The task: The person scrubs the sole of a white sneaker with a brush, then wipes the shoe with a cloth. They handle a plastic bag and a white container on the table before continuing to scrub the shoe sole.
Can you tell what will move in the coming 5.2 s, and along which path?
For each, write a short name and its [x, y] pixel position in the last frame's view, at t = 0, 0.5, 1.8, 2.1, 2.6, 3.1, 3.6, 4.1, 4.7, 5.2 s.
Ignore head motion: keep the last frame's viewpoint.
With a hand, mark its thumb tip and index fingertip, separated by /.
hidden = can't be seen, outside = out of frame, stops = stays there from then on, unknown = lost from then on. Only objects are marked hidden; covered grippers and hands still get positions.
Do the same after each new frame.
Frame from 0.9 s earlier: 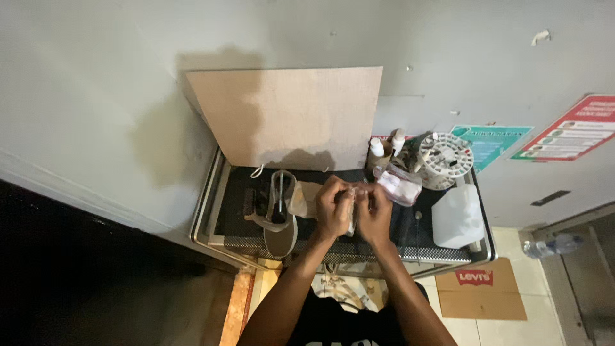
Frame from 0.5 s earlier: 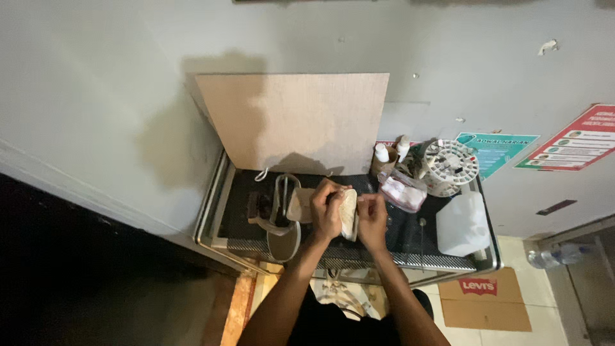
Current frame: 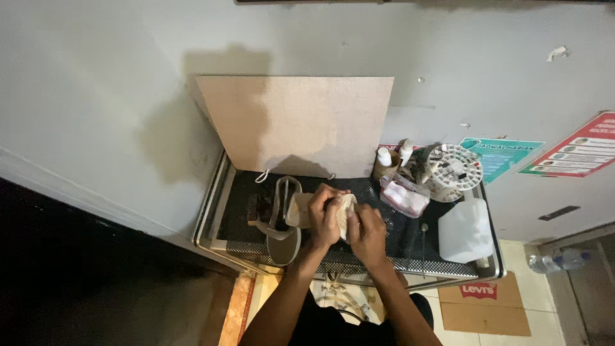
left hand: [340, 197]/[343, 201] [336, 198]/[338, 202] [328, 201]/[334, 204] [327, 202]/[332, 205] [341, 199]/[347, 201] [344, 198]/[348, 202] [343, 199]/[346, 204] [341, 199]/[347, 202] [336, 198]/[340, 202] [344, 205]/[349, 208]
right hand: [350, 211]/[350, 210] [349, 213]/[348, 216] [348, 208]/[344, 210] [345, 204]/[341, 204] [360, 203]/[358, 206] [361, 203]/[359, 205] [355, 209]/[352, 213] [365, 200]/[361, 205] [356, 206]/[353, 207] [362, 200]/[360, 202]

